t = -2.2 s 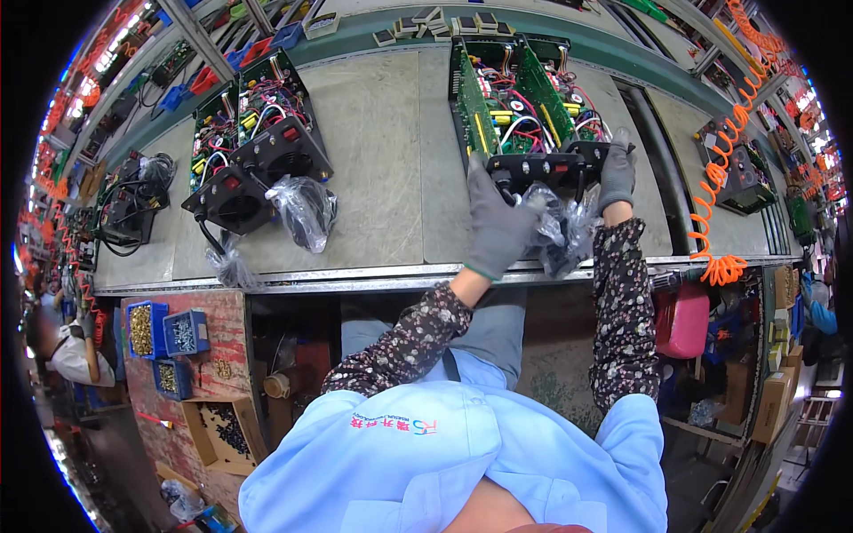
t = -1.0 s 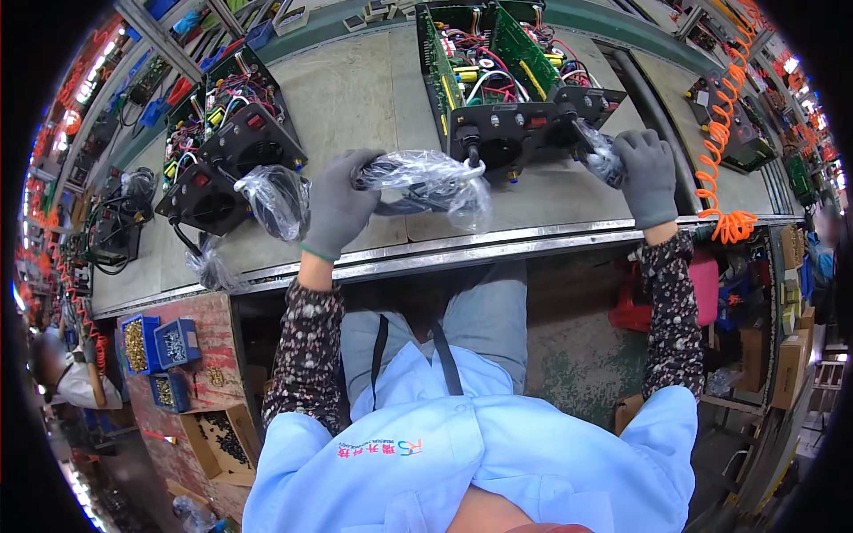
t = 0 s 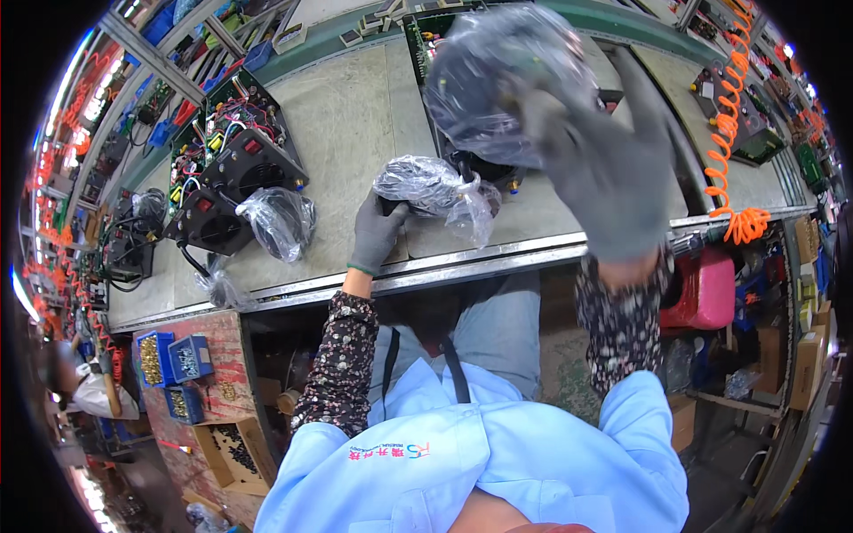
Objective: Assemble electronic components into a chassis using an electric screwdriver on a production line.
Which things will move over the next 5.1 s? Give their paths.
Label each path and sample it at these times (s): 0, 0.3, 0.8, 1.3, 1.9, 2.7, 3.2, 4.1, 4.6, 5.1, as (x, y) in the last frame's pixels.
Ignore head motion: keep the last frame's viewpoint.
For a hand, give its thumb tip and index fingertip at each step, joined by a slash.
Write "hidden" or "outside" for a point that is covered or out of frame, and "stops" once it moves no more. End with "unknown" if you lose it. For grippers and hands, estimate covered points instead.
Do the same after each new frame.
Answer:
silver power screwdriver with orange coiled hose: (696, 240) (696, 240) (696, 240) (696, 240) (669, 263) (546, 352) (544, 306) (505, 300) (470, 294) (464, 290)
coiled power cord in clear plastic bag: (433, 189) (425, 198) (434, 190) (447, 189) (447, 189) (447, 189) (447, 189) (454, 185) (427, 189) (418, 177)
coiled power cord with brass plug in clear plastic bag: (507, 83) (475, 93) (469, 105) (511, 125) stops
left hand: (404, 205)/(397, 182) (381, 220)/(380, 195) (396, 177)/(391, 168) (353, 248)/(357, 236) (469, 332)/(481, 323) (549, 393)/(546, 366) (509, 340)/(501, 335) (474, 199)/(420, 148) (426, 223)/(442, 176) (401, 206)/(419, 152)
right hand: (616, 86)/(531, 71) (484, 66)/(489, 75) (514, 92)/(513, 69) (673, 212)/(691, 194) (678, 281)/(685, 272) (575, 356)/(551, 329) (527, 336)/(516, 330) (526, 321)/(500, 314) (509, 326)/(487, 315) (501, 327)/(479, 307)

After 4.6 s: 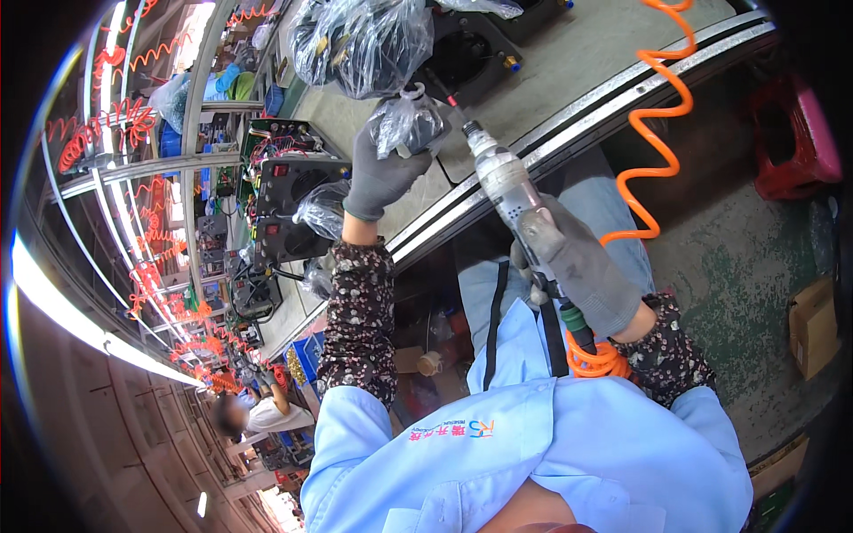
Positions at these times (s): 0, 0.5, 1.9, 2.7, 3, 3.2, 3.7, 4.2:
silver power screwdriver with orange coiled hose: (517, 203) (510, 201) (501, 198) (583, 243) (581, 259) (573, 254) (554, 219) (531, 205)
coiled power cord in clear plastic bag: (407, 127) (402, 121) (399, 119) (418, 126) (418, 126) (418, 126) (421, 134) (422, 137)
left hand: (430, 154)/(417, 107) (406, 152)/(395, 100) (412, 150)/(401, 95) (459, 165)/(426, 154) (479, 138)/(505, 140) (466, 138)/(491, 141) (440, 141)/(456, 133) (433, 145)/(447, 132)
right hand: (528, 222)/(518, 218) (519, 226)/(510, 213) (514, 199)/(502, 238) (602, 268)/(594, 272) (598, 293)/(589, 268) (587, 289)/(587, 267) (562, 247)/(565, 237) (532, 228)/(541, 225)

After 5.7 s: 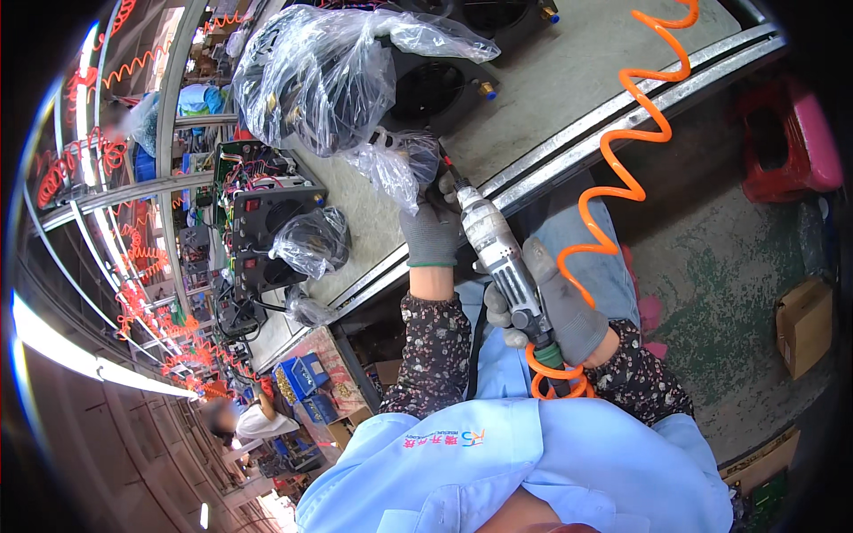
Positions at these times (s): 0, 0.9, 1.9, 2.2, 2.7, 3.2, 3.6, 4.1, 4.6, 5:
silver power screwdriver with orange coiled hose: (496, 251) (501, 256) (564, 262) (613, 209) (589, 203) (570, 207) stops
coiled power cord in clear plastic bag: (397, 164) (396, 156) (425, 132) (425, 129) (419, 143) (410, 159) stops
left hand: (406, 172)/(424, 159) (427, 155)/(439, 153) (470, 136)/(477, 133) (442, 130)/(446, 142) (473, 157)/(455, 137) (465, 171)/(446, 161) (465, 173)/(449, 161) stops
right hand: (535, 239)/(489, 277) (518, 247)/(501, 281) (590, 273)/(564, 285) (632, 235)/(615, 238) (608, 223)/(594, 228) (590, 230)/(581, 233) (587, 224)/(577, 234) (590, 221)/(579, 229) unknown

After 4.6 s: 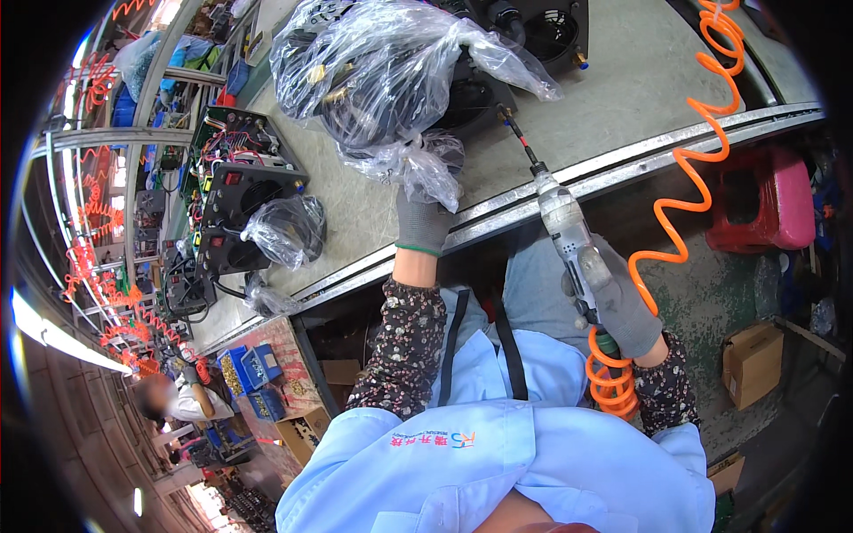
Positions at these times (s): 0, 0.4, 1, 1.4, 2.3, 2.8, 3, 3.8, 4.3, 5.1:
silver power screwdriver with orange coiled hose: (570, 234) (569, 234) (560, 240) (564, 241) (594, 238) (574, 194) (574, 192) (581, 188) (582, 186) (590, 197)
left hand: (450, 182)/(440, 166) (452, 183)/(445, 166) (457, 182)/(445, 166) (495, 160)/(511, 157) (494, 134)/(509, 136) (495, 145)/(507, 137) (497, 143)/(509, 136) (500, 145)/(513, 137) (500, 145)/(512, 136) (496, 143)/(503, 131)

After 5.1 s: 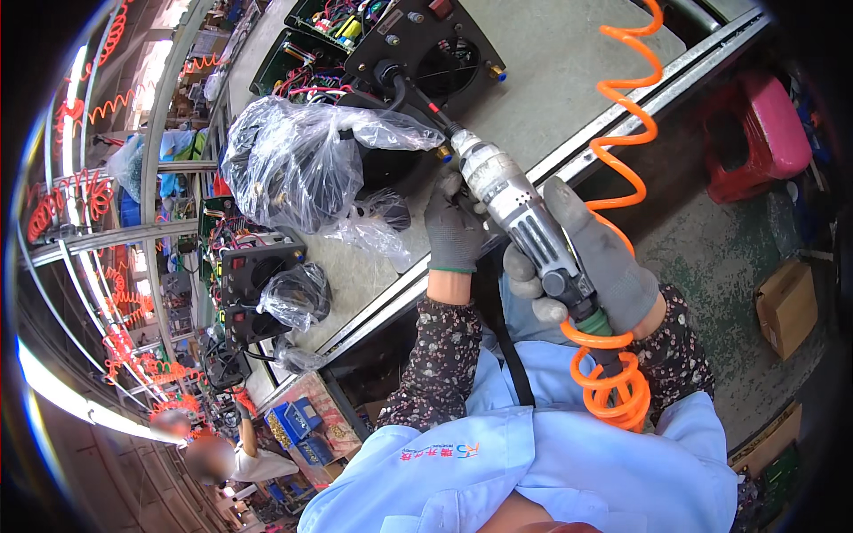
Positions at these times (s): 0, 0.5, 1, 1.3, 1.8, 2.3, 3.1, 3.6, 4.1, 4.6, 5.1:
silver power screwdriver with orange coiled hose: (520, 216) (551, 242) (548, 230) (535, 220) (534, 217) (537, 213) (542, 216) (554, 201) (541, 224) (581, 242) (576, 183)
left hand: (452, 177)/(457, 163) (429, 119)/(460, 106) (456, 138)/(471, 146) (461, 142)/(475, 134) (468, 141)/(480, 131) (469, 141)/(482, 132) (472, 139)/(486, 137) (486, 145)/(492, 148) (484, 140)/(486, 148) (471, 122)/(487, 125) (473, 125)/(488, 131)
right hand: (564, 178)/(505, 229) (585, 230)/(548, 264) (565, 249)/(555, 253) (550, 236)/(542, 237) (553, 232)/(540, 236) (548, 226)/(544, 234) (570, 207)/(545, 237) (577, 185)/(553, 221) (558, 209)/(537, 236) (606, 250)/(587, 253) (588, 186)/(582, 201)

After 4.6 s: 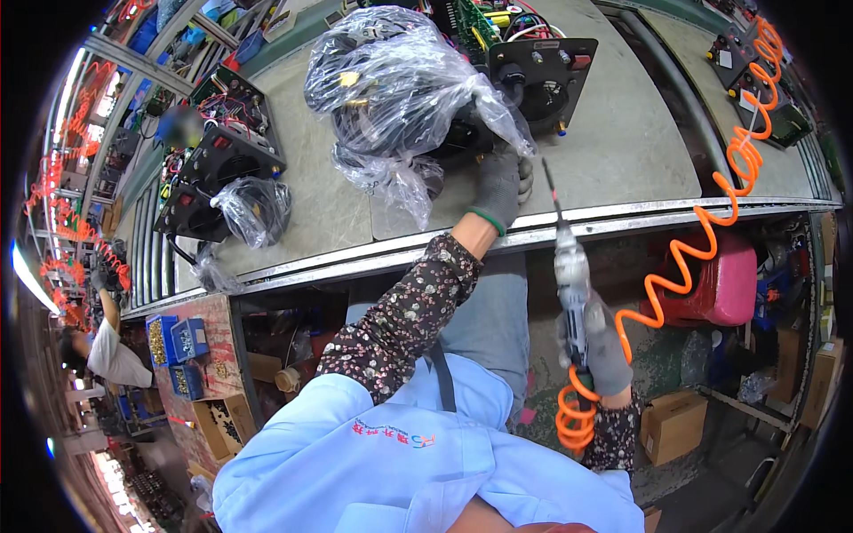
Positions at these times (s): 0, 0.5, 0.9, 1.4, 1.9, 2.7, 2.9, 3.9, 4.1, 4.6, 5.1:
silver power screwdriver with orange coiled hose: (573, 286) (586, 239) (589, 239) (593, 240) (601, 244) (505, 331) (463, 330) (467, 272) (458, 280) (458, 278) (455, 288)
left hand: (523, 142)/(531, 153) (524, 146)/(530, 158) (526, 148)/(534, 166) (527, 146)/(536, 166) (529, 147)/(538, 159) (392, 227)/(415, 238) (185, 316)/(193, 310) (176, 392)/(191, 374) (173, 384)/(189, 376) (254, 395)/(242, 384) (236, 418)/(236, 410)
right hand: (597, 301)/(567, 297) (598, 247)/(579, 256) (601, 248)/(581, 255) (618, 239)/(581, 252) (622, 244)/(594, 255) (532, 331)/(511, 330) (479, 320)/(471, 329) (472, 276)/(470, 272) (457, 282)/(465, 275) (458, 291)/(461, 276) (467, 290)/(457, 297)

